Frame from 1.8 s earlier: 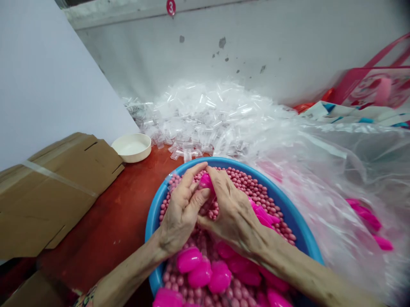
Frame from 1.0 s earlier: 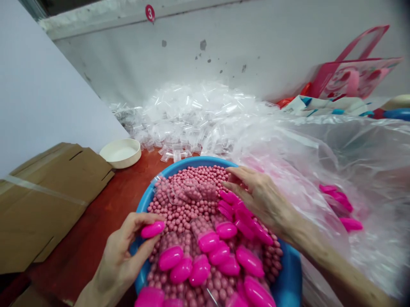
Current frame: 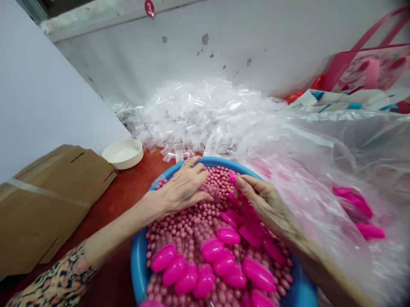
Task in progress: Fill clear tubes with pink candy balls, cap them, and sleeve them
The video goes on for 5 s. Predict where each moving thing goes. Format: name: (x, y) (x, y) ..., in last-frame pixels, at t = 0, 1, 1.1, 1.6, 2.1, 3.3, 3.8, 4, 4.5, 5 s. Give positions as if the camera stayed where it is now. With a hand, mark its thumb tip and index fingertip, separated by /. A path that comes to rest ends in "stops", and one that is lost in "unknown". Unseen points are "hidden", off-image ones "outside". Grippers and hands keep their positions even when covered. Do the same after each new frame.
clear tube of pink candy: (210, 191) (224, 210) (226, 212) (222, 219) (225, 221) (222, 218) (216, 213) (203, 206) (161, 228) (163, 235)
bright pink flip cap: (234, 181) (256, 184) (251, 185) (223, 200) (225, 198) (223, 199) (216, 196) (204, 188) (156, 212) (166, 216)
left hand: (211, 195)/(210, 191) (230, 224)/(228, 213) (232, 225)/(230, 214) (232, 223)/(230, 218) (233, 216)/(230, 185) (232, 215)/(226, 178) (222, 205)/(220, 174) (204, 198)/(204, 174) (158, 218)/(155, 207) (168, 221)/(168, 210)
right hand: (235, 180)/(241, 199) (256, 176)/(251, 176) (253, 179)/(250, 179) (241, 212)/(231, 206) (214, 237)/(227, 187) (214, 226)/(220, 183) (206, 218)/(214, 183) (219, 222)/(234, 161) (220, 203)/(215, 196) (170, 229)/(170, 233)

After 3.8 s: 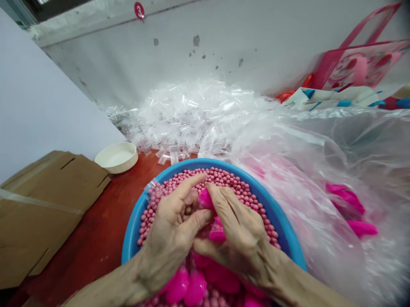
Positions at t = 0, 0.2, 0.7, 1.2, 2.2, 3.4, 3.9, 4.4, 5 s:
clear tube of pink candy: (204, 217) (190, 211) (150, 235) (150, 243) (146, 248) (146, 248) hidden hidden hidden
bright pink flip cap: (206, 200) (194, 191) (148, 218) (157, 221) (141, 262) stops
clear tube of pink candy: hidden hidden (186, 198) (186, 198) (186, 200) (186, 205) (182, 214) (177, 214) (175, 215)
bright pink flip cap: hidden hidden hidden hidden hidden (212, 189) (188, 202) (182, 200) (180, 201)
left hand: (211, 209)/(209, 176) (192, 203)/(193, 178) (148, 224)/(146, 212) (157, 227)/(158, 216) (179, 211)/(178, 191) (189, 212)/(190, 201) (186, 217)/(185, 212) (181, 212)/(180, 212) (181, 212)/(180, 213)
right hand: (195, 223)/(202, 187) (207, 227)/(222, 163) (211, 205)/(206, 199) (160, 236)/(159, 240) (196, 191)/(201, 201) (214, 194)/(214, 206) (204, 210)/(191, 191) (193, 209)/(184, 190) (197, 215)/(173, 188)

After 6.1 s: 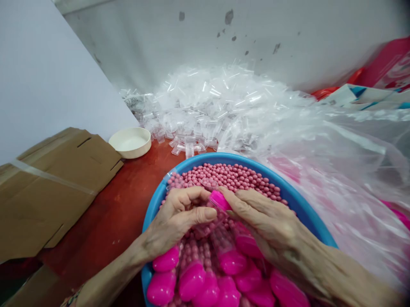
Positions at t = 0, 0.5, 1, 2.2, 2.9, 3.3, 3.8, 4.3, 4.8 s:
clear tube of pink candy: (208, 218) (210, 217) (204, 220) (196, 208) (207, 222) (201, 223) (172, 229) (176, 227) hidden
bright pink flip cap: (220, 200) (217, 195) (205, 200) (194, 188) (214, 200) (213, 211) (167, 232) (168, 247) (168, 247)
bright pink flip cap: hidden hidden hidden hidden hidden hidden hidden (282, 225) (286, 215)
left hand: (219, 210)/(220, 213) (221, 206)/(219, 200) (218, 209)/(211, 198) (208, 198)/(201, 184) (225, 209)/(217, 193) (211, 217)/(202, 189) (166, 225)/(171, 219) (156, 212)/(160, 218) (216, 189)/(209, 190)
right hand: (243, 211)/(216, 187) (205, 227)/(217, 188) (203, 218)/(207, 212) (201, 207)/(192, 179) (196, 229)/(208, 209) (212, 245)/(219, 185) (286, 217)/(272, 211) (298, 236)/(279, 223) (287, 221)/(281, 223)

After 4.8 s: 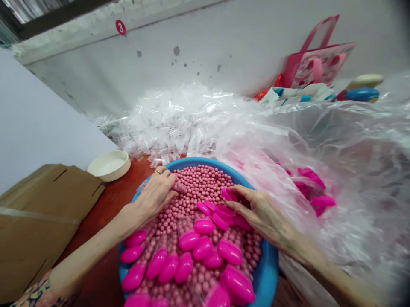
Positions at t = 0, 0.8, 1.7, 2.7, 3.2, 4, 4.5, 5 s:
clear tube of pink candy: (178, 187) (196, 208) (189, 210) (190, 219) (191, 225) (191, 223) (190, 213) (186, 216)
bright pink flip cap: (229, 195) (211, 198) (196, 198) (193, 198) (194, 201) (203, 212) (200, 207) (195, 207)
left hand: (180, 189)/(174, 191) (204, 211)/(198, 204) (200, 207)/(199, 201) (200, 205)/(198, 191) (203, 212)/(202, 195) (198, 225)/(206, 196) (202, 214)/(199, 201) (197, 211)/(200, 215)
right hand: (227, 199)/(227, 202) (215, 203)/(207, 198) (211, 208)/(192, 194) (186, 223)/(190, 199) (215, 207)/(196, 202) (203, 214)/(200, 218) (207, 213)/(194, 205) unknown

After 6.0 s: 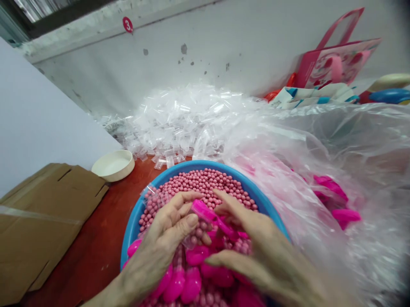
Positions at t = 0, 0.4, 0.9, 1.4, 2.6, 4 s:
clear tube of pink candy: (198, 230) (198, 240) (196, 247) (190, 229) (171, 231) hidden
bright pink flip cap: (205, 211) (205, 215) (197, 222) (196, 206) (169, 249) (169, 249)
clear tube of pink candy: hidden hidden hidden hidden (170, 201) (224, 215)
bright pink flip cap: hidden hidden hidden hidden (232, 212) (238, 199)
left hand: (202, 211)/(203, 195) (202, 220)/(201, 191) (200, 224)/(205, 212) (194, 216)/(197, 194) (168, 204)/(170, 195) (227, 222)/(224, 211)
right hand: (209, 232)/(208, 198) (190, 244)/(198, 209) (198, 239)/(196, 217) (174, 253)/(183, 203) (229, 211)/(229, 213) (238, 201)/(232, 194)

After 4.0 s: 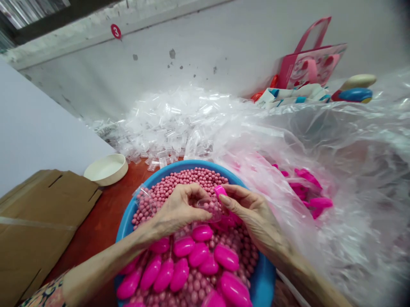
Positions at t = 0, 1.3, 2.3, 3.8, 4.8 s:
clear tube of pink candy: (209, 209) (192, 236) (189, 238) (182, 239) (176, 227)
bright pink flip cap: (221, 194) (199, 222) (197, 223) (192, 217) (180, 209)
left hand: (212, 215)/(209, 206) (201, 237)/(203, 247) (204, 236)/(204, 245) (189, 222)/(187, 195) (180, 215)/(187, 195)
right hand: (220, 195)/(217, 190) (213, 234)/(190, 219) (214, 236)/(191, 210) (194, 222)/(197, 194) (166, 244)/(176, 210)

